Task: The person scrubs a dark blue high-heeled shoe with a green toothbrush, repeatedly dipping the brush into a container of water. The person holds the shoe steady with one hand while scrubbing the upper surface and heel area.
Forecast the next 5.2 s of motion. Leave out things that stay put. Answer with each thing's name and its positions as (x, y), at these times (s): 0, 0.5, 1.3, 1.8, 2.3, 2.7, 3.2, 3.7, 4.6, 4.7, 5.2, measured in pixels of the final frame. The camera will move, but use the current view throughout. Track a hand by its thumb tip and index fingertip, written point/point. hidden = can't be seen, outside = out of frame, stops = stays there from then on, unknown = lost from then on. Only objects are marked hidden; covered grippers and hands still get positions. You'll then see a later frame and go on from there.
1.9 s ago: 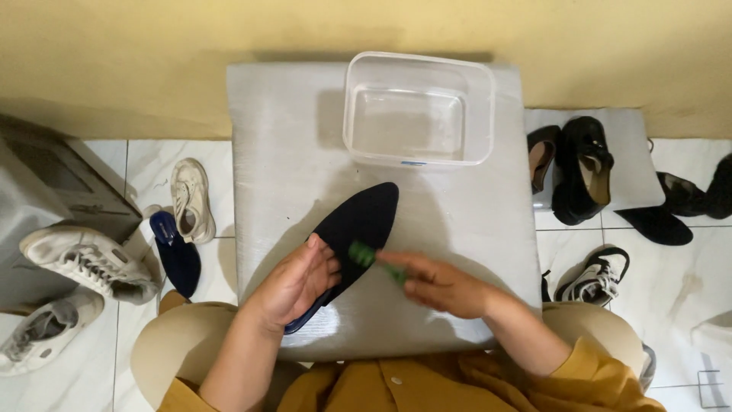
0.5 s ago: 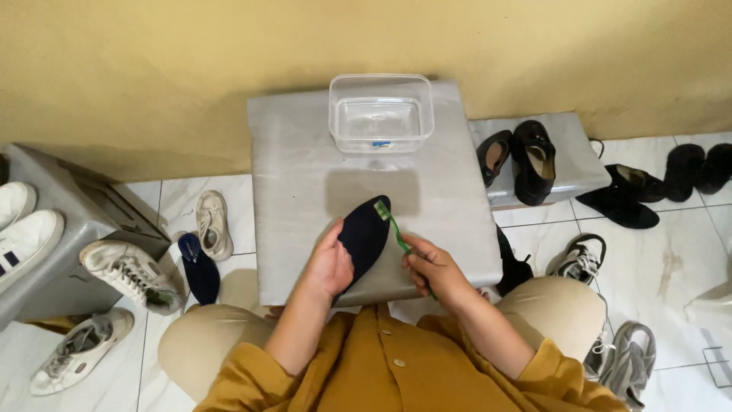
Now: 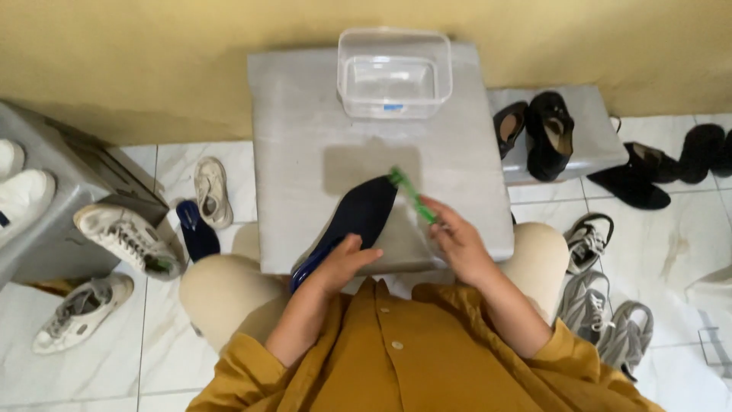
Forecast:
dark blue high-heeled shoe: (352, 223) (352, 240) stops
green toothbrush: (426, 211) (407, 242) (429, 217) (388, 261) (356, 284) (354, 273) (337, 289) (425, 297) (370, 291) (404, 244) (429, 217)
left hand: (381, 250)/(358, 238) (386, 271)/(371, 268) (395, 268)/(372, 267) (401, 273)/(375, 272) (368, 280)/(376, 262) (391, 270)/(376, 275) (382, 272)/(382, 271) (391, 278)/(382, 278) (387, 279)/(392, 271) (389, 274)/(386, 272) (390, 280)/(388, 267)
right hand: (432, 230)/(420, 198) (417, 260)/(400, 233) (436, 241)/(420, 210) (402, 270)/(378, 245) (394, 287)/(356, 269) (392, 284)/(358, 259) (377, 289)/(344, 267) (446, 305)/(418, 285) (398, 298)/(374, 288) (419, 269)/(406, 256) (432, 246)/(417, 215)

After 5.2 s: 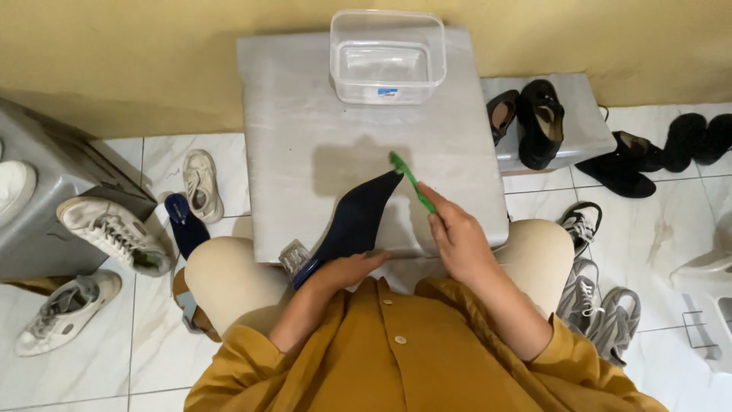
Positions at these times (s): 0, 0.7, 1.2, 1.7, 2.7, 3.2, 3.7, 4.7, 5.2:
dark blue high-heeled shoe: (350, 225) (352, 222) (351, 226) (350, 231) (352, 223) (351, 225) (351, 228) (352, 219) (343, 158)
green toothbrush: (423, 199) (361, 264) (359, 263) (391, 245) (410, 213) (400, 218) (395, 232) (390, 252) (369, 199)
left hand: (385, 266)/(382, 255) (385, 259)/(384, 250) (392, 259)/(382, 258) (376, 263)/(376, 259) (394, 248)/(375, 255) (391, 254)/(381, 255) (390, 255)/(374, 256) (362, 224)/(364, 249) (282, 148)/(306, 192)
right hand: (427, 228)/(411, 197) (386, 268)/(356, 248) (385, 268)/(356, 245) (407, 261)/(383, 236) (417, 242)/(393, 209) (413, 242)/(389, 215) (407, 256)/(383, 227) (408, 260)/(386, 244) (387, 207)/(367, 189)

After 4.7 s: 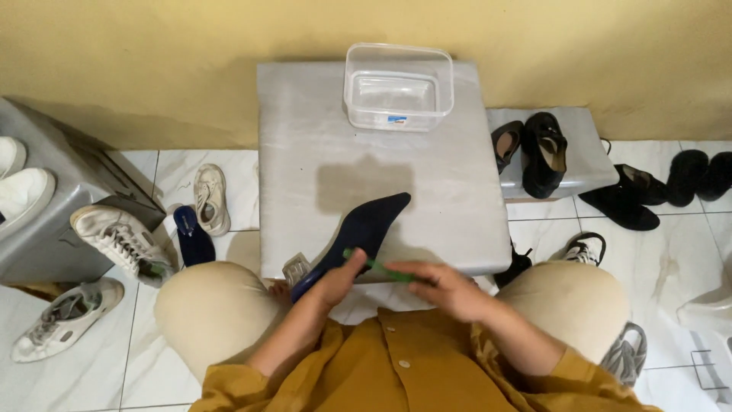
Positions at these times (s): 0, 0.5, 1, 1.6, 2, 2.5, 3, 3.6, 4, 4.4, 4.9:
dark blue high-heeled shoe: (356, 238) (350, 178) (358, 198) (355, 182) (350, 184) (354, 179) (356, 191) (361, 203) (360, 195) (355, 195) (350, 184)
green toothbrush: (392, 272) (373, 220) (405, 192) (405, 185) (401, 186) (397, 194) (390, 203) (378, 205) (379, 203) (383, 199) (368, 218)
left hand: (366, 243)/(366, 268) (292, 167)/(312, 210) (334, 234)/(322, 220) (310, 169)/(340, 191) (293, 174)/(315, 202) (315, 150)/(363, 166) (314, 200)/(336, 182) (342, 221)/(326, 222) (336, 212)/(339, 201) (320, 205)/(325, 205) (312, 196)/(316, 202)
right hand: (410, 281)/(389, 264) (391, 228)/(372, 210) (416, 212)/(408, 201) (415, 207)/(414, 201) (416, 210)/(412, 202) (407, 217)/(407, 212) (402, 222)/(400, 216) (385, 225)/(387, 217) (385, 227)/(388, 219) (388, 220)/(395, 215) (386, 230)/(386, 221)

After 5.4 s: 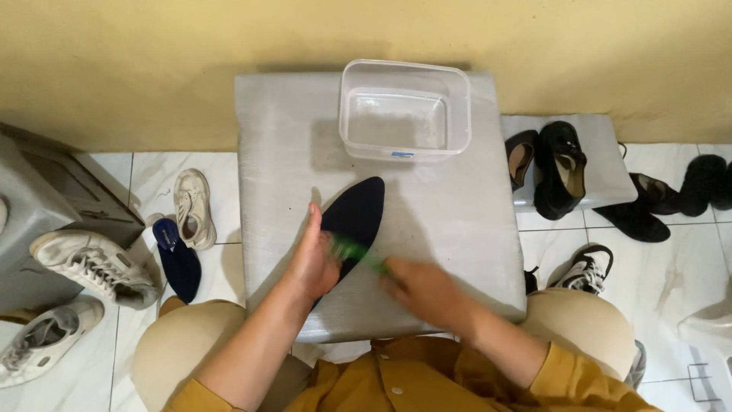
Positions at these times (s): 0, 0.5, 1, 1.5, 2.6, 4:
dark blue high-heeled shoe: (348, 229) (349, 233) (353, 249) (325, 232) (418, 290) (391, 239)
green toothbrush: (377, 264) (392, 246) (428, 208) (387, 249) (384, 326) (315, 245)
left hand: (306, 204)/(333, 238) (328, 193)/(353, 215) (356, 248)/(360, 260) (283, 201)/(298, 246) (374, 318)/(389, 306) (316, 225)/(326, 209)
right hand: (388, 284)/(391, 274) (400, 261)/(394, 258) (440, 221)/(431, 205) (401, 264)/(394, 251) (416, 368)/(393, 333) (399, 271)/(405, 276)

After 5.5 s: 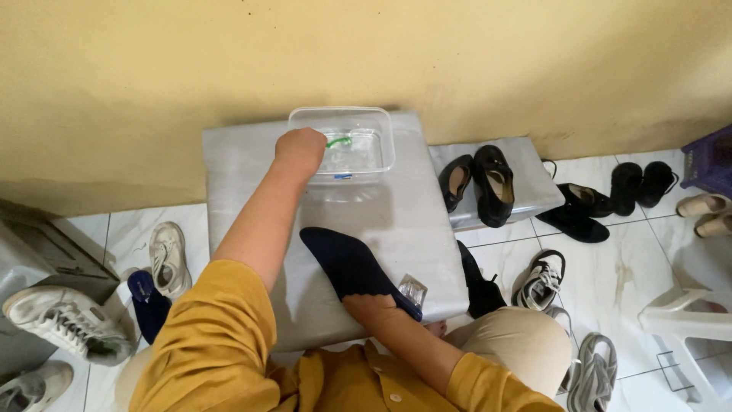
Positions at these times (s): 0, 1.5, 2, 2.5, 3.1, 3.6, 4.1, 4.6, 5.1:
dark blue high-heeled shoe: (357, 270) (361, 261) stops
green toothbrush: (327, 144) (314, 256) (346, 308) (337, 289) (325, 282) (346, 304) (329, 285) (302, 264) (323, 263)
left hand: (312, 154)/(315, 155) (311, 281)/(312, 251) (337, 319)/(344, 313) (322, 313)/(331, 290) (319, 307)/(322, 293) (332, 322)/(340, 301) (317, 312)/(324, 291) (300, 288)/(304, 262) (314, 285)/(323, 263)
right hand: (358, 297)/(358, 314) (357, 291)/(356, 299) (358, 291)/(357, 299) (358, 285)/(357, 293) (361, 285)/(361, 297) (361, 286)/(361, 293) (362, 288)/(360, 298) stops

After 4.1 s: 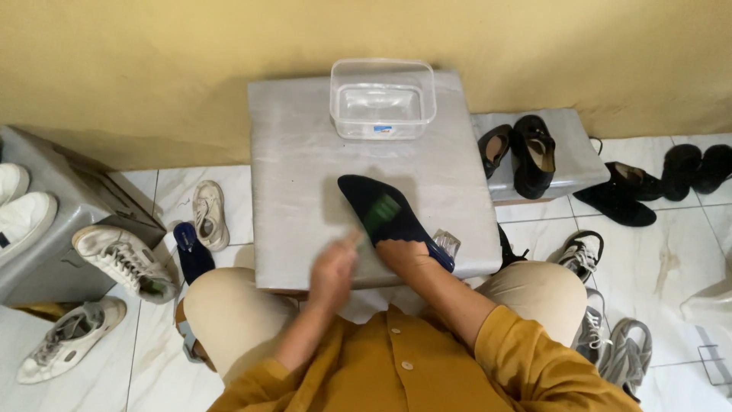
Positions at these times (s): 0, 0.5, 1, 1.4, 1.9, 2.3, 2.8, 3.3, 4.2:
green toothbrush: (365, 232) (341, 210) (362, 207) (379, 213) (387, 232) (364, 225) (387, 225) (378, 218) (352, 209)
left hand: (353, 257)/(360, 238) (337, 233)/(342, 209) (353, 226)/(362, 207) (371, 231)/(378, 216) (373, 245)/(383, 223) (355, 249)/(360, 232) (372, 244)/(381, 220) (357, 235)/(370, 218) (347, 228)/(354, 211)
right hand: (393, 249)/(390, 259) (392, 247)/(389, 259) (386, 248)/(386, 256) (386, 248)/(385, 256) (383, 252)/(384, 256) (385, 249)/(387, 255) (407, 225)/(409, 233) (410, 222)/(410, 232) (401, 224)/(405, 224)

